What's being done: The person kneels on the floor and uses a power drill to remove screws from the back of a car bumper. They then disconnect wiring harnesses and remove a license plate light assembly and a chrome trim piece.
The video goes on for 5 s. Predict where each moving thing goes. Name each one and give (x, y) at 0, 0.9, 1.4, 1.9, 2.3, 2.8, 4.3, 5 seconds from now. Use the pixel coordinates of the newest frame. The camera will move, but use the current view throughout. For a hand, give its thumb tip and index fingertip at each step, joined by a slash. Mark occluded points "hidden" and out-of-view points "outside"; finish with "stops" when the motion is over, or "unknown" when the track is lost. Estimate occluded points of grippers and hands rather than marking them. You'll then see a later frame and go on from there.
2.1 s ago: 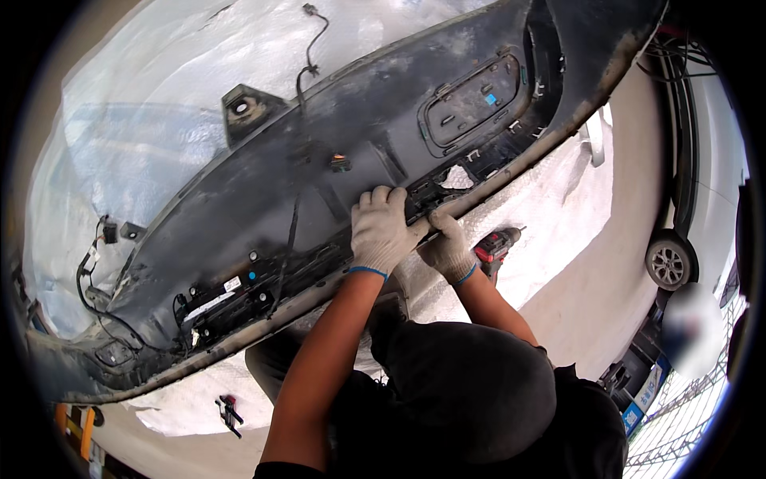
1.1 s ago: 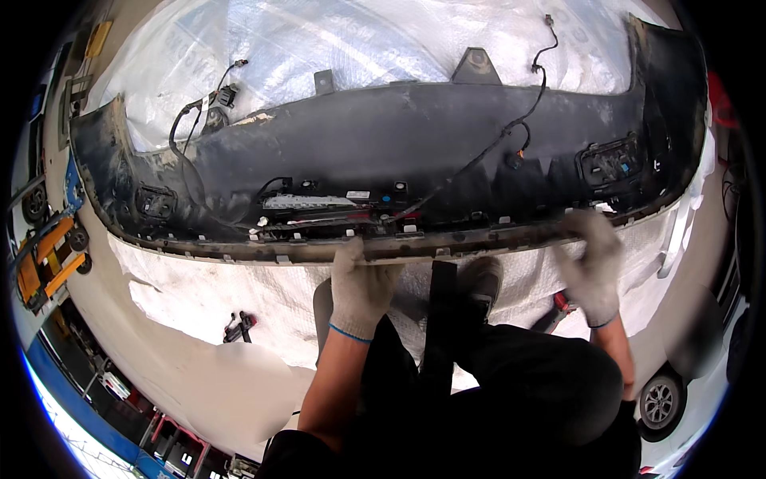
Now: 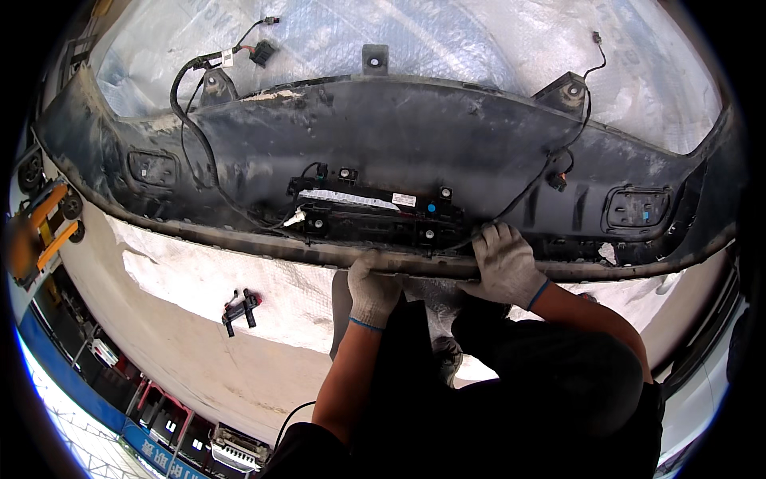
black plastic car bumper: (383, 150) (385, 148) (371, 137) (366, 151) (376, 150) (381, 149) (387, 143) (396, 140)
red and black cordless drill: hidden hidden hidden hidden hidden hidden (586, 310) (522, 284)
left hand: (373, 257)/(379, 241) (390, 252)/(394, 240) (351, 244)/(362, 246) (315, 215)/(321, 219) (325, 220)/(322, 223) (321, 219)/(320, 219) stops
right hand: (464, 285)/(481, 238) (467, 282)/(480, 219) (466, 269)/(479, 212) (461, 245)/(474, 196) (471, 237)/(483, 190) (481, 246)/(489, 199) (550, 310)/(551, 284) (519, 301)/(506, 275)

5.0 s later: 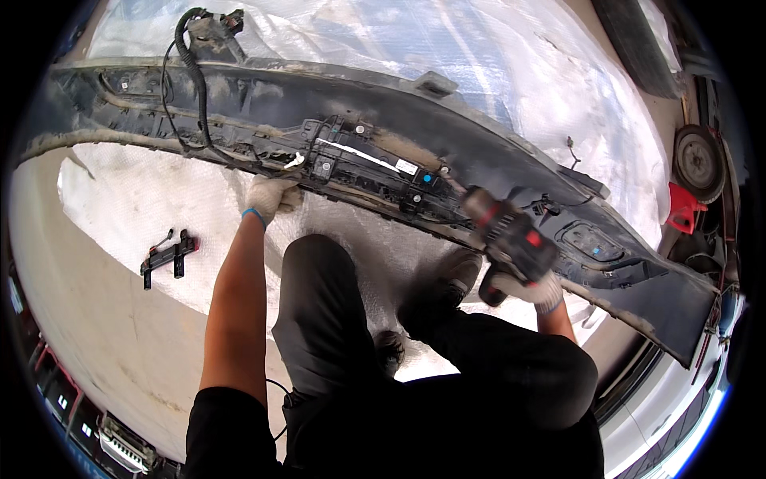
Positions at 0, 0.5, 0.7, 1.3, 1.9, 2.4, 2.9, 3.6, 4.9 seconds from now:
black plastic car bumper: (395, 129) (391, 126) (392, 125) (394, 126) (398, 127) (398, 126) (408, 126) (404, 127) (388, 113)
red and black cordless drill: (515, 239) (463, 247) (456, 243) (446, 229) (447, 238) (457, 235) (467, 226) (478, 218) (380, 185)
right hand: (495, 273)/(490, 243) (457, 276)/(470, 222) (453, 274)/(466, 219) (434, 266)/(456, 227) (440, 276)/(454, 222) (450, 273)/(462, 261) (454, 265)/(461, 256) (466, 265)/(458, 247) (381, 227)/(387, 162)

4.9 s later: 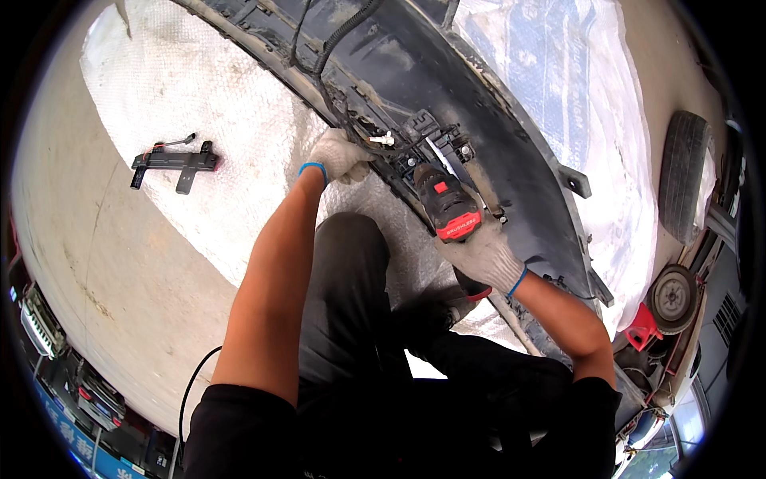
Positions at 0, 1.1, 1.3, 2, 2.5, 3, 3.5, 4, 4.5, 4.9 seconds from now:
black plastic car bumper: (481, 144) (483, 143) (484, 143) (482, 142) (485, 145) (480, 152) (481, 151) (484, 152) (479, 164) (479, 161)
red and black cordless drill: (449, 206) (450, 193) (442, 197) (434, 208) (460, 207) (525, 220) (513, 202) (528, 214) (544, 276) (532, 266)
right hand: (433, 245)/(463, 188) (426, 235)/(456, 221) (418, 248)/(446, 226) (419, 242)/(454, 195) (438, 248)/(463, 226) (498, 254)/(500, 228) (487, 242)/(489, 222) (501, 250)/(503, 230) (511, 296)/(517, 277) (504, 291)/(509, 274)

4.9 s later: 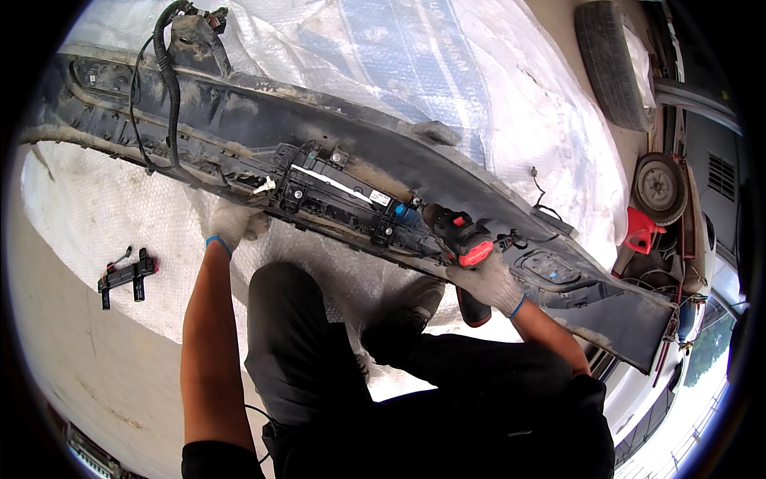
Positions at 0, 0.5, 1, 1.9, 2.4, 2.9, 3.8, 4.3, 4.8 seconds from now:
black plastic car bumper: (377, 156) (376, 154) (376, 155) (373, 123) (349, 125) (334, 138) (341, 149) (366, 154) (366, 154)
red and black cordless drill: (463, 237) (469, 228) (459, 237) (489, 311) (462, 321) (437, 329) stops
left hand: (266, 200)/(261, 208) (262, 201)/(260, 208) (263, 200)/(261, 208) (265, 185)/(264, 185) (255, 189)/(246, 183) (221, 268)/(214, 239) (341, 220)/(341, 190) (350, 193)/(358, 183) (349, 202)/(356, 187)
right hand: (452, 272)/(453, 252) (449, 262)/(451, 254) (449, 269)/(452, 255) (490, 349)/(496, 327) (445, 283)/(461, 260) (427, 272)/(441, 244) (434, 259)/(440, 245) (423, 218)/(430, 219) (398, 215)/(411, 209)

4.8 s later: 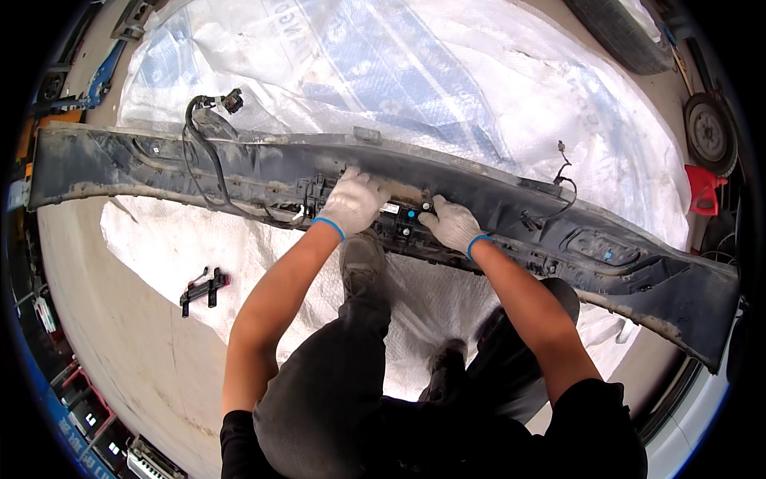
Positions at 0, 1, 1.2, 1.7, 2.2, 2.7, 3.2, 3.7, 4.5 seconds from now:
left hand: (373, 212)/(378, 199) (382, 210)/(387, 198) (382, 211)/(387, 199) (382, 211)/(387, 198) (382, 209)/(387, 192) (386, 216)/(390, 199) (323, 216)/(318, 211) stops
right hand: (422, 218)/(438, 212) (412, 235)/(420, 232) (415, 237)/(417, 235) (412, 238)/(415, 236) (408, 236)/(411, 234) (413, 228)/(412, 222) (400, 231)/(406, 220) (420, 215)/(427, 189) (431, 216)/(443, 203)

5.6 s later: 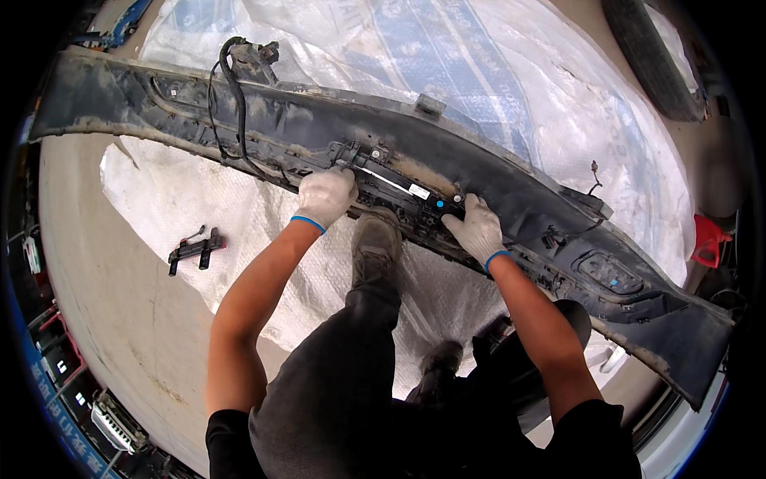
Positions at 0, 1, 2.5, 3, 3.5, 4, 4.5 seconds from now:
black light assembly with white strip: (390, 187) (389, 187) (374, 181) (361, 213) (361, 208) (359, 252) (355, 259)
left hand: (351, 182)/(341, 182) (325, 249)/(323, 234) (340, 190)/(344, 196) (333, 190)/(343, 189) (329, 192)/(326, 176) (319, 252)/(325, 246) (334, 249)/(331, 236)
right hand: (446, 221)/(466, 209) (422, 247)/(440, 245) (394, 203)/(404, 188) (377, 237)/(393, 220) (378, 227)/(397, 213) (389, 268)/(394, 254) (388, 281)/(393, 259)

